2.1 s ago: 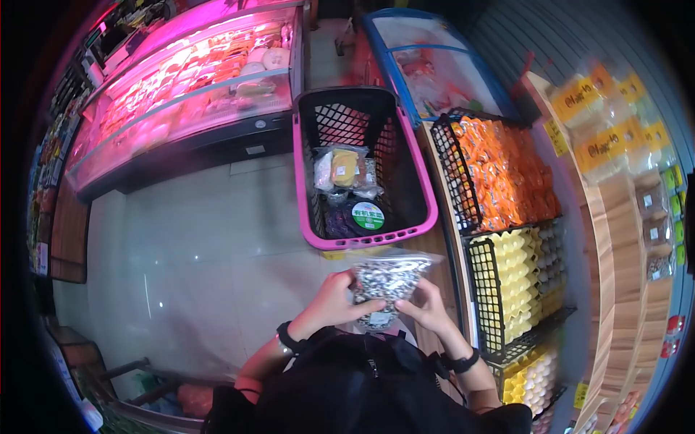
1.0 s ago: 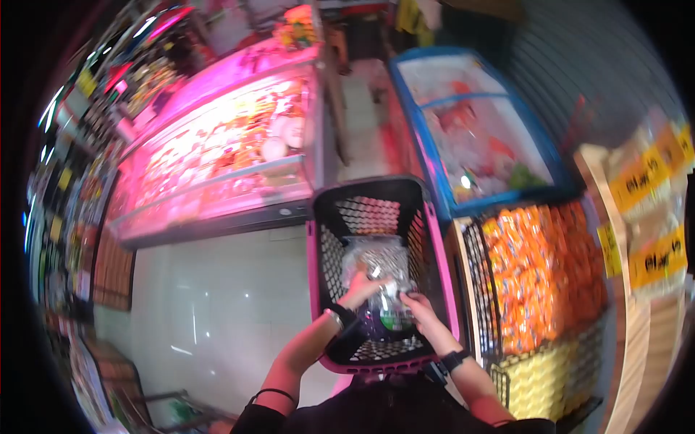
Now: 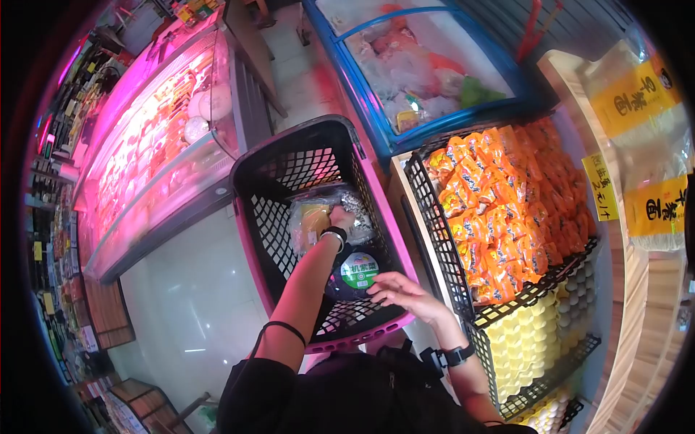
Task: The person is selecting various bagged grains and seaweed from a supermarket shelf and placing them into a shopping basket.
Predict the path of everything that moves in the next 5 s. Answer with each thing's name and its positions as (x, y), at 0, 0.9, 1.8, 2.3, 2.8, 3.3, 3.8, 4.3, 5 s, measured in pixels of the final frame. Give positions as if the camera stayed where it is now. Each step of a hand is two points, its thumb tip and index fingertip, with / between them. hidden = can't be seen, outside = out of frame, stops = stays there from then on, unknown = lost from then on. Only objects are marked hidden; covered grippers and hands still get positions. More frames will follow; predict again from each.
clear bag of black and white mixed grains: hidden hidden hidden hidden hidden hidden hidden outside (420, 425)
left hand: (356, 211)/(346, 212) (264, 322)/(277, 322) (457, 389)/(458, 385) unknown
right hand: (388, 295)/(376, 280) (377, 364)/(381, 348) outside unknown

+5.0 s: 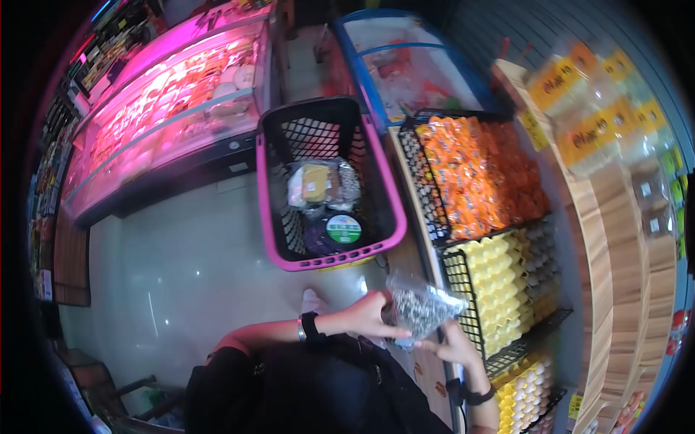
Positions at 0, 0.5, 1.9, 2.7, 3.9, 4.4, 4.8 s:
clear bag of black and white mixed grains: (418, 308) (313, 218) (294, 179) stops
left hand: (404, 337)/(411, 310) (298, 218)/(307, 220) (244, 248)/(247, 248) (290, 237)/(295, 236) (639, 307)/(646, 281) (657, 238)/(658, 206) (660, 229)/(655, 200)
right hand: (416, 347)/(421, 315) (310, 222)/(317, 216) (296, 185)/(303, 183) (447, 290)/(446, 285) (616, 368)/(619, 361) (662, 250)/(660, 262) (664, 222)/(660, 241)

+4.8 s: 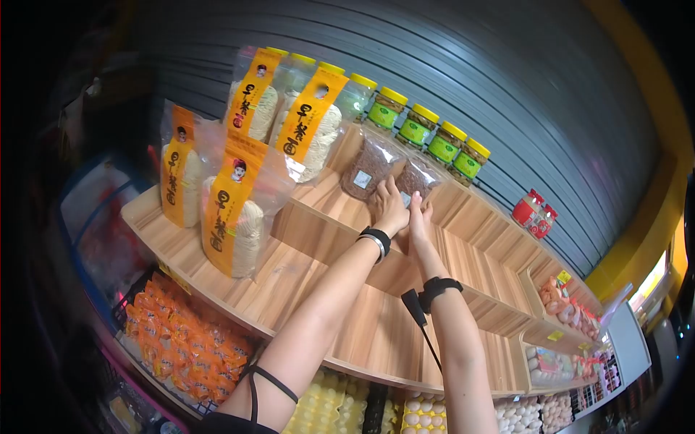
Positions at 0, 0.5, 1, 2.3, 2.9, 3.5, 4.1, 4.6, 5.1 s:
clear bag of red rice: (416, 181) (421, 192) (455, 188) outside hidden (117, 404) stops
left hand: (416, 200)/(388, 176) (421, 211)/(394, 183) (453, 213)/(438, 197) outside unknown
right hand: (414, 193)/(429, 203) (417, 199)/(428, 210) (463, 209)/(467, 216) outside unknown

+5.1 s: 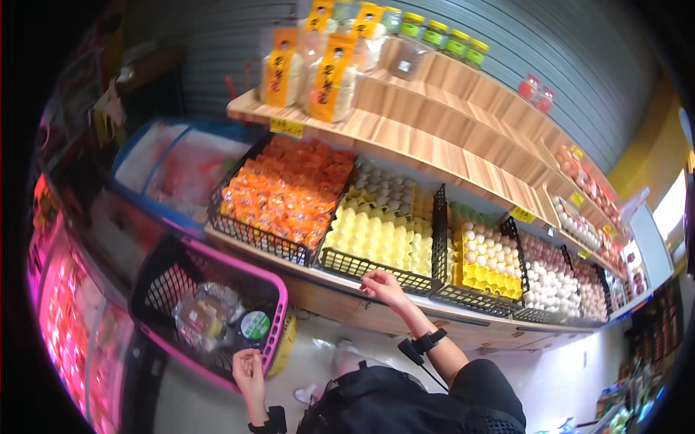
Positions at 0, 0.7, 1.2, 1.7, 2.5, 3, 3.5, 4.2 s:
clear bag of red rice: (407, 59) (407, 59) (413, 55) (396, 53) (415, 95) (352, 289) (247, 327) (209, 295)
left hand: (257, 357)/(253, 353) (415, 206)/(406, 191) (439, 78)/(415, 57) (426, 60)/(394, 46) (457, 116)/(444, 85) (378, 295)/(342, 285) (268, 333)/(230, 332) (210, 362)/(210, 361)
right hand: (364, 279)/(362, 280) (466, 243)/(461, 241) (487, 267)/(485, 265) (485, 276)/(485, 275) (480, 261)/(477, 258) (400, 291)/(391, 281) (278, 358)/(260, 324) (208, 299)/(213, 293)

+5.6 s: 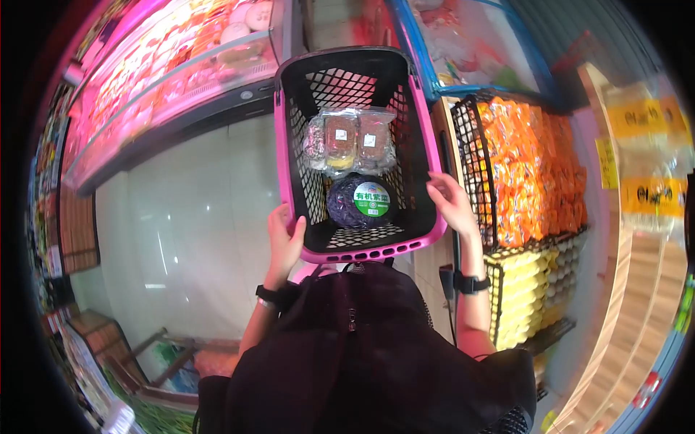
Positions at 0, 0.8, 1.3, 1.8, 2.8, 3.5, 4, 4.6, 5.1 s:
left hand: (300, 220)/(286, 205) (306, 216)/(287, 193) (306, 218)/(290, 197) (286, 244)/(269, 235) (306, 319)/(305, 321) (336, 301)/(334, 299) (331, 315)/(330, 311) (330, 303)/(331, 301) (381, 321)/(379, 320)
right hand: (428, 189)/(429, 175) (413, 257)/(423, 241) (403, 274)/(428, 253) (385, 380)/(384, 380) (403, 381)/(401, 379) (375, 398)/(372, 395) (378, 400)/(376, 397) (381, 399)/(377, 397) (357, 409)/(352, 406)

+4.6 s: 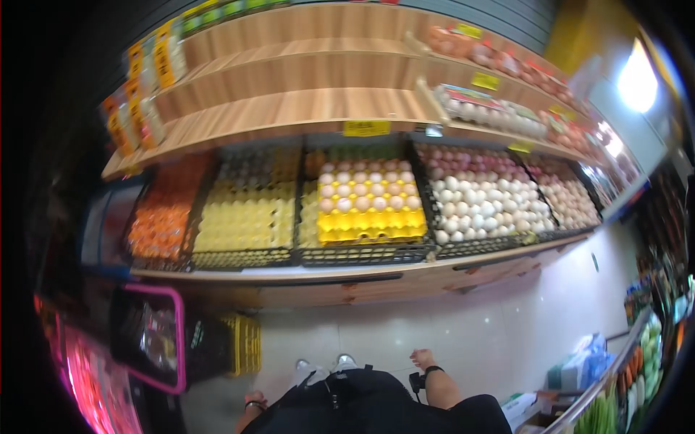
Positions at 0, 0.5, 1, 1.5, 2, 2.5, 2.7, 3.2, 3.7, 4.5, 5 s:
left hand: (256, 390)/(259, 389) (277, 351)/(280, 352) (269, 345)/(270, 347) (248, 340)/(249, 341) (235, 331)/(236, 334) (189, 272)/(190, 265) (163, 265)/(161, 254) (148, 307)/(146, 303) (171, 349)/(169, 356) (162, 353)/(161, 362) (164, 353)/(167, 362)
right hand: (413, 350)/(410, 355) (423, 379)/(421, 383) (382, 430)/(382, 430) (386, 407)/(385, 410) (383, 315)/(381, 314) (342, 315)/(339, 316) (292, 303)/(289, 302) (191, 261)/(192, 257) (155, 282)/(153, 278) (169, 315)/(167, 311) (169, 313)/(168, 310)

